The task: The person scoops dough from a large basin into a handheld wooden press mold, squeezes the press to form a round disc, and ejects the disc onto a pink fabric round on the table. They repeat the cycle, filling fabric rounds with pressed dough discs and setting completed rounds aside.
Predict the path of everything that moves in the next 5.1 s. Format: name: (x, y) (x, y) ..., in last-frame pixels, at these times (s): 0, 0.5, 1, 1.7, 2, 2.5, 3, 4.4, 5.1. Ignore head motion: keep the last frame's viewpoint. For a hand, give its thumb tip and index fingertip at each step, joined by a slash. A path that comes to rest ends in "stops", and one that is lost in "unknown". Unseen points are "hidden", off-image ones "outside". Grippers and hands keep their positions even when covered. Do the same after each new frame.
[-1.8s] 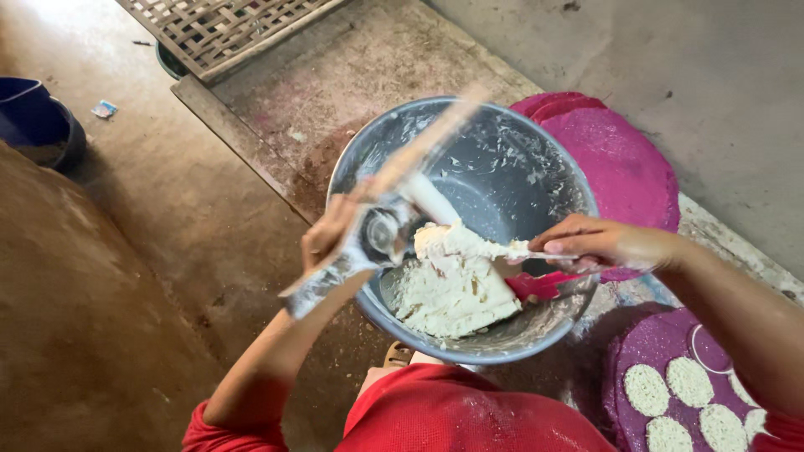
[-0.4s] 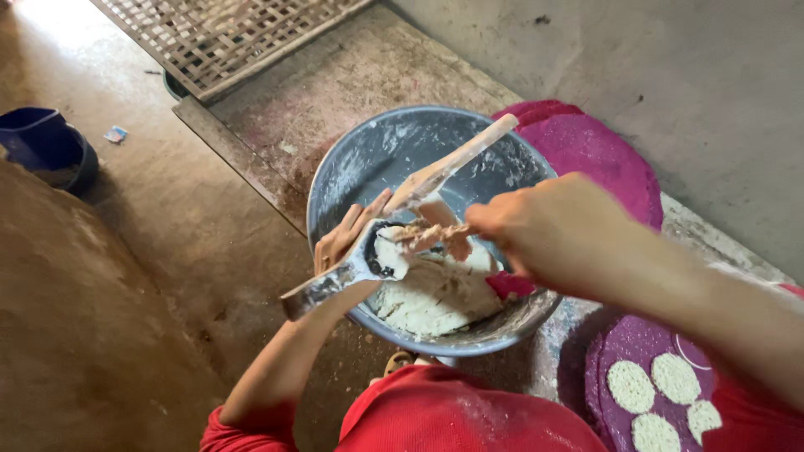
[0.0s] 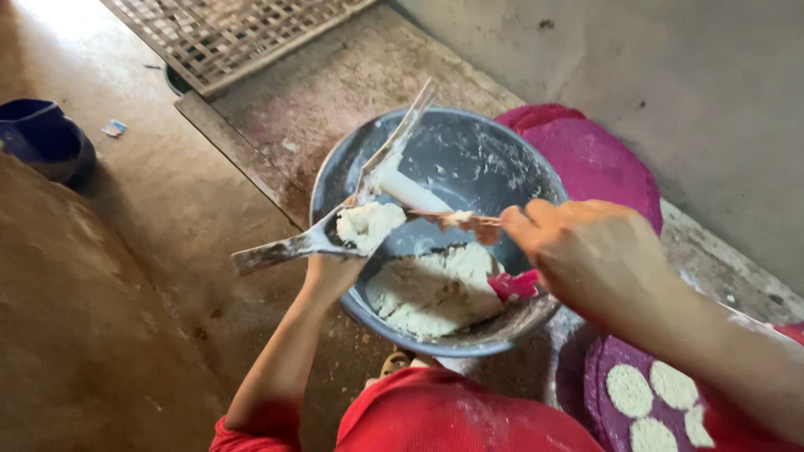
wooden dough press with brass nozzle: (356, 226) (392, 250) (389, 233) (362, 185) (457, 253) (626, 411) outside outside (697, 391)
flat wooden spatula: (452, 220) (428, 250) (405, 196) (421, 259) (476, 286) stops
left hand: (392, 235)/(382, 205) (411, 256)/(408, 220) (405, 225)/(386, 196) (375, 191)/(360, 164) (467, 292)/(473, 285) (625, 436)/(607, 400) outside (702, 316)/(756, 343) (641, 273)/(651, 291)
right hand: (536, 253)/(517, 236) (469, 268)/(466, 260) (462, 257)/(444, 223) (461, 292)/(446, 269) (564, 272)/(523, 219) outside outside outside (735, 430)/outside

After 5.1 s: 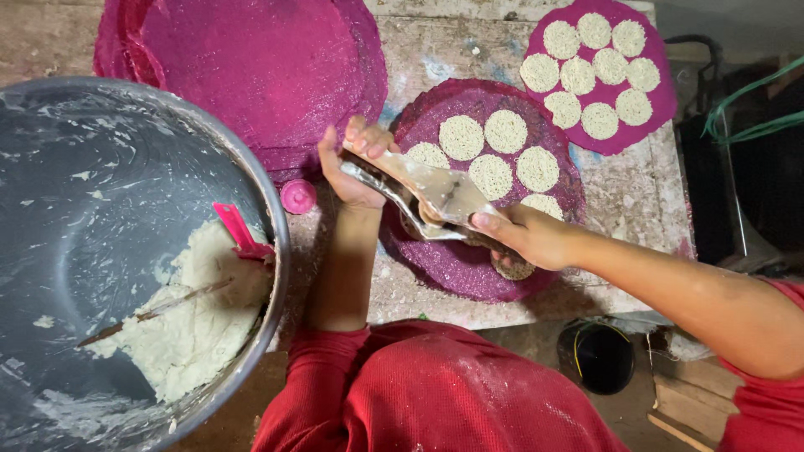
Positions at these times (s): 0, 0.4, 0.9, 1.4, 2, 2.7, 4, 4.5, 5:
wooden dough press with brass nozzle: (442, 203) (455, 183) (455, 193) (446, 180) (593, 232) (643, 275) (448, 218) (409, 299) (393, 310)
thin white ring mold: (421, 218) (421, 218) (421, 218) (421, 218) (428, 218) (472, 276) (423, 231) stops
left hand: (329, 128)/(350, 141) (358, 106)/(371, 119) (357, 120)/(373, 125) (349, 98)/(368, 104) (440, 243)/(410, 184) (472, 310)/(450, 245) (308, 173)/(355, 171) (395, 327)/(379, 288) (368, 312)/(381, 317)
right hand: (480, 217)/(488, 250) (488, 206)/(498, 218) (485, 208)/(497, 235) (477, 200)/(474, 199) (612, 297)/(563, 260) (661, 341)/(616, 287) (492, 217)/(512, 255) (460, 318)/(455, 333) (565, 143)/(584, 133)

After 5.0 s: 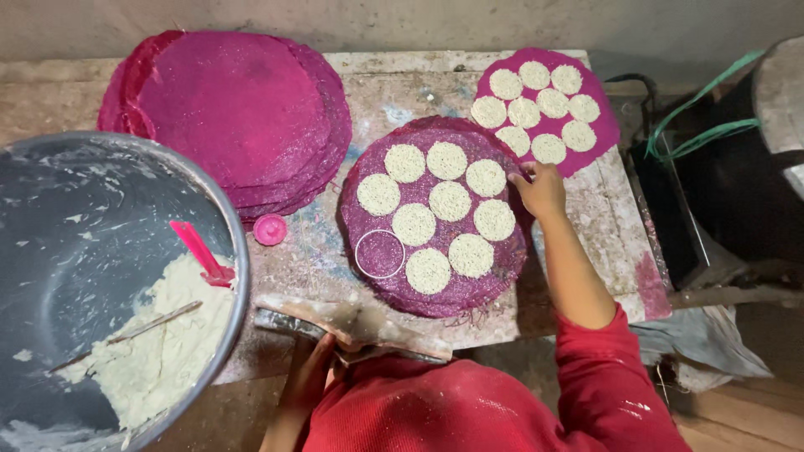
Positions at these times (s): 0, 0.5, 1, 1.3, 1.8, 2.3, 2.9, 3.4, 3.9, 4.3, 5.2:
wooden dough press with brass nozzle: (356, 331) (363, 318) (387, 234) (423, 210) (395, 229) (401, 231) (395, 236) (293, 335) outside outside outside
flat wooden spatula: (126, 336) (126, 336) (126, 336) (126, 336) (126, 336) (126, 336) (126, 336) (126, 336) (126, 336) (87, 353) outside
left hand: (329, 334)/(344, 339) (338, 319)/(347, 315) (360, 230)/(363, 207) (384, 199)/(366, 147) (296, 178)/(311, 195) (309, 183)/(320, 200) (305, 187)/(313, 206) (323, 353)/(328, 311) outside outside outside
right hand: (503, 168)/(520, 158) (498, 164)/(510, 170) (505, 140)/(533, 117) (466, 229)/(450, 247) (434, 226)/(457, 262) (435, 228)/(462, 255) (431, 233)/(451, 260) (365, 379)/(366, 299) outside (13, 275)/outside (13, 334)/(41, 325)

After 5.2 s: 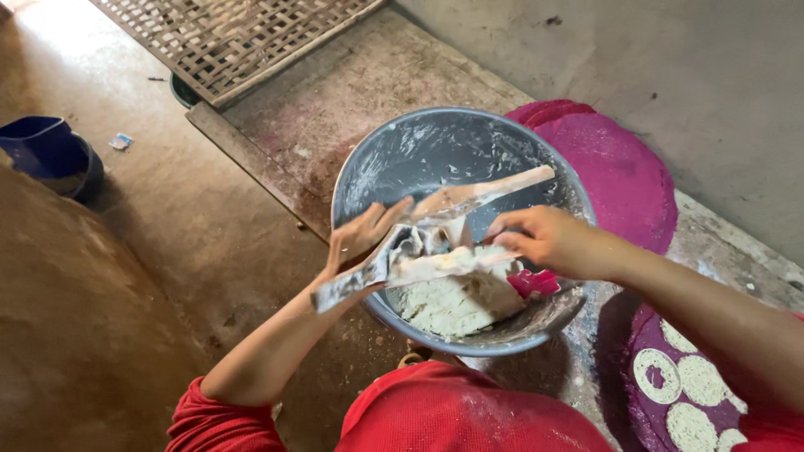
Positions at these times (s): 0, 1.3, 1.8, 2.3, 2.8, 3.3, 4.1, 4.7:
wooden dough press with brass nozzle: (412, 247) (430, 260) (441, 242) (412, 208) (413, 206) (431, 253) (331, 195) (615, 361)
flat wooden spatula: (446, 262) (451, 256) (455, 248) (433, 241) (449, 242) (463, 262) (438, 262) (417, 293)
left hand: (411, 247)/(404, 199) (451, 283)/(454, 252) (466, 260)/(473, 230) (419, 204)/(406, 177) (417, 212)/(397, 170) (451, 269)/(447, 224) (363, 210)/(353, 189) (624, 404)/(624, 371)
right hand: (498, 245)/(490, 247) (487, 285)/(479, 270) (494, 261)/(488, 251) (476, 272)/(465, 245) (496, 272)/(488, 247) (519, 282)/(503, 270) (500, 280)/(490, 245) (738, 420)/(758, 367)

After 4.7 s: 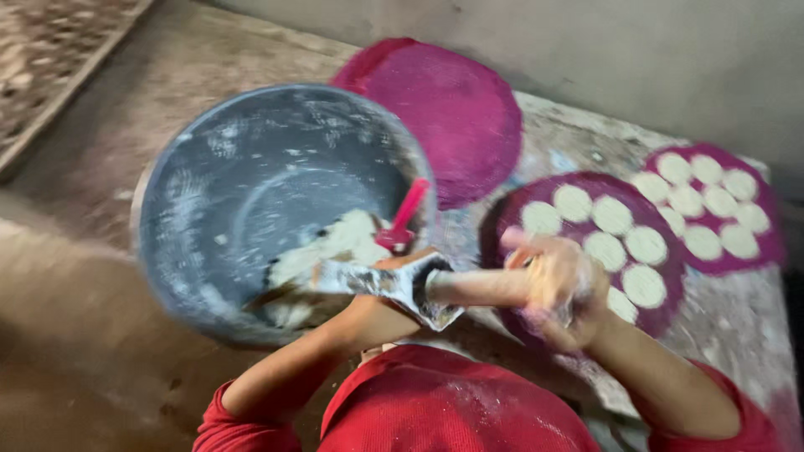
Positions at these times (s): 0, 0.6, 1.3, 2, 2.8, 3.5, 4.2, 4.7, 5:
wooden dough press with brass nozzle: (433, 289) (568, 294) (564, 270) (573, 271) (668, 312) (445, 138) (437, 146) stops
thin white ring mold: (528, 271) (528, 271) (528, 271) (528, 271) (536, 276) (438, 297) hidden hidden hidden
purple mesh fabric round: (593, 257) (593, 257) (593, 257) (593, 257) (593, 257) (593, 257) (585, 267) (597, 262) (696, 292)
left hand: (459, 322)/(456, 291) (591, 313)/(596, 291) (509, 175)/(526, 191) (517, 220)/(519, 220) (537, 308)/(529, 239) (451, 321)/(429, 272) (521, 241)/(517, 223) (546, 235)/(541, 230) (650, 244)/(644, 242)
right hand: (527, 301)/(531, 246) (665, 345)/(606, 288) (615, 287)/(605, 321) (634, 292)/(598, 317) (713, 371)/(645, 325) (445, 165)/(477, 141) (685, 250)/(696, 246) (722, 248)/(729, 246) outside

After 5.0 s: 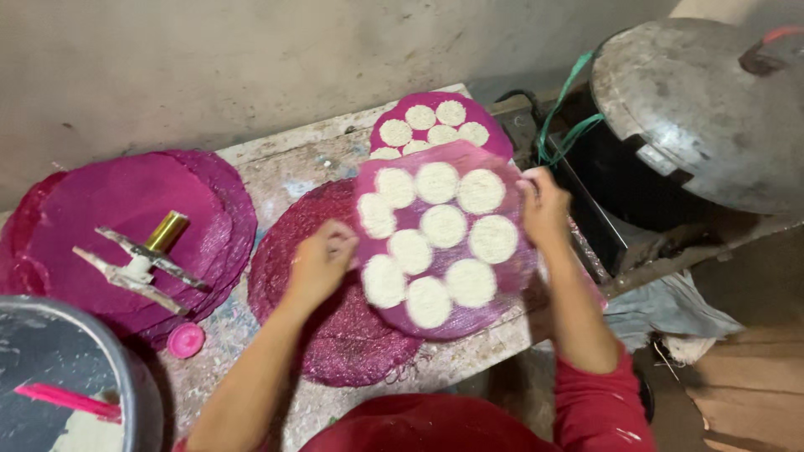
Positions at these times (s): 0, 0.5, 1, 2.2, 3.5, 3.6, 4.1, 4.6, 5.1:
wooden dough press with brass nozzle: (141, 265) (141, 265) (141, 265) (378, 229) (326, 265) (322, 268) (338, 261) (324, 273) (439, 261)
purple mesh fabric round: (440, 239) (499, 220) (493, 215) stops
left hand: (355, 240)/(353, 240) (444, 197)/(440, 199) (233, 328)/(223, 319) (301, 293)/(294, 282) (198, 237)/(217, 244) (188, 238)/(209, 246) (210, 235)/(231, 239) (192, 247)/(219, 247) (331, 325)/(302, 264)
right hand: (522, 179)/(524, 173) (570, 165)/(574, 160) (295, 212)/(295, 192) (397, 295)/(381, 284) (336, 271)/(366, 275) (327, 276)/(358, 283) (348, 264)/(371, 271) (339, 280)/(347, 282) (453, 299)/(428, 302)

